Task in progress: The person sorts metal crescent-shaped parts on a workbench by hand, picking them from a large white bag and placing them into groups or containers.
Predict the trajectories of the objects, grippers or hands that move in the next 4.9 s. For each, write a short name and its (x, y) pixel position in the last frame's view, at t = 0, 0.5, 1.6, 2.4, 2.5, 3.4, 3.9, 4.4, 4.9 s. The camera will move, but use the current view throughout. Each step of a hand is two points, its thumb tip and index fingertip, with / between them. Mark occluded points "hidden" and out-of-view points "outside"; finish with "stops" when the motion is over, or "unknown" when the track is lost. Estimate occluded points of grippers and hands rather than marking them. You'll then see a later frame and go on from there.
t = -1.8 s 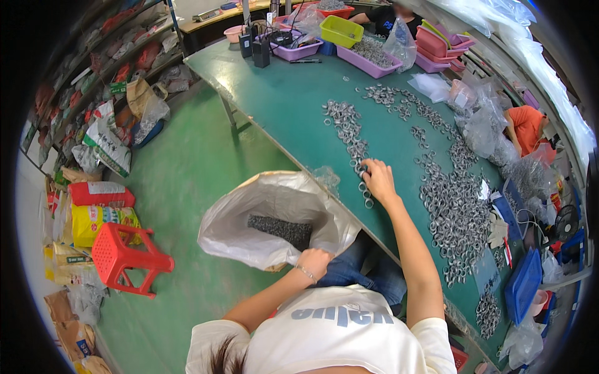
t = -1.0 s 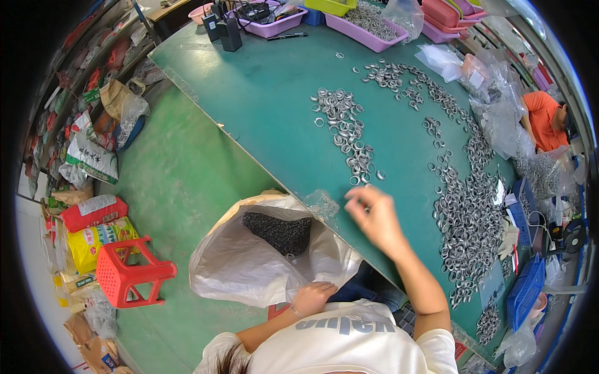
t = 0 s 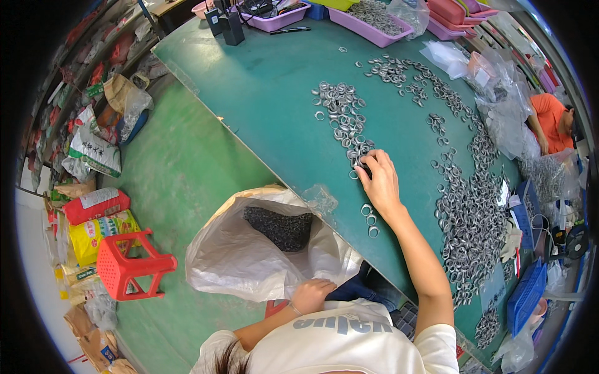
silver crescent ring: (366, 209) (366, 209) (340, 209) hidden hidden hidden hidden hidden hidden
right hand: (360, 168)/(364, 162) (336, 237)/(337, 228) (348, 208)/(349, 203) (377, 165)/(379, 161) (378, 165)/(379, 161) (367, 156)/(366, 149) (345, 208)/(339, 207) (366, 176)/(364, 166) (365, 175)/(369, 169)

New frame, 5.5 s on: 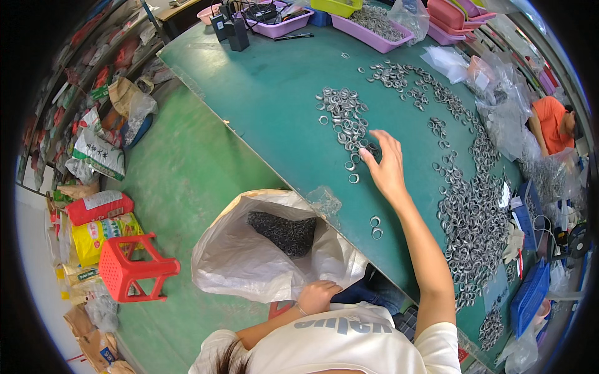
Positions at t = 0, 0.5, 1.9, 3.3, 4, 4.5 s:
silver crescent ring: (354, 178) (361, 198) hidden (360, 197) stops
right hand: (362, 153)/(369, 139) (370, 184)/(369, 180) (341, 199)/(335, 194) (326, 231)/(330, 225) (376, 188)/(378, 183) (354, 215)/(354, 212)

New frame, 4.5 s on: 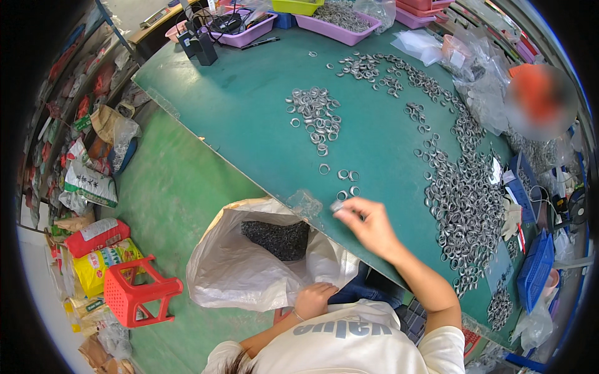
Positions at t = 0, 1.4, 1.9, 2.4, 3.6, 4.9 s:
right hand: (337, 213)/(337, 210) (348, 178)/(354, 174) (334, 217)/(337, 206) (347, 202)/(348, 196) (368, 221)/(368, 213) (327, 148)/(333, 147)

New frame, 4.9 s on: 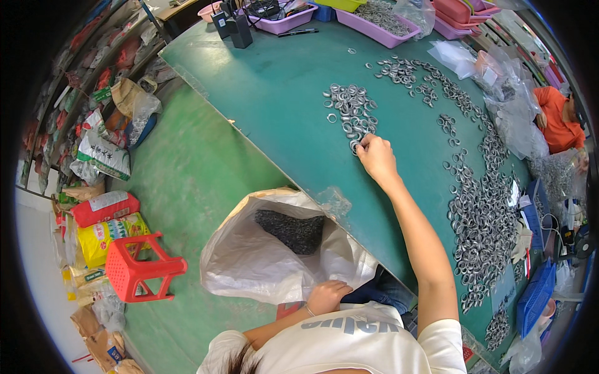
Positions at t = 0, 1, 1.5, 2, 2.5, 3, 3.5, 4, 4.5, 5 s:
silver crescent ring: hidden hidden hidden hidden hidden (404, 202) (404, 202) (418, 203) (418, 218) (379, 229)
right hand: (358, 148)/(363, 148) (345, 138)/(350, 115) (381, 192)/(381, 188) (398, 188)/(400, 184) (402, 193)/(400, 193) (367, 218)/(370, 207) (408, 199)/(410, 193) (412, 200)/(408, 194) (415, 214)/(411, 199) (410, 177)/(413, 170)

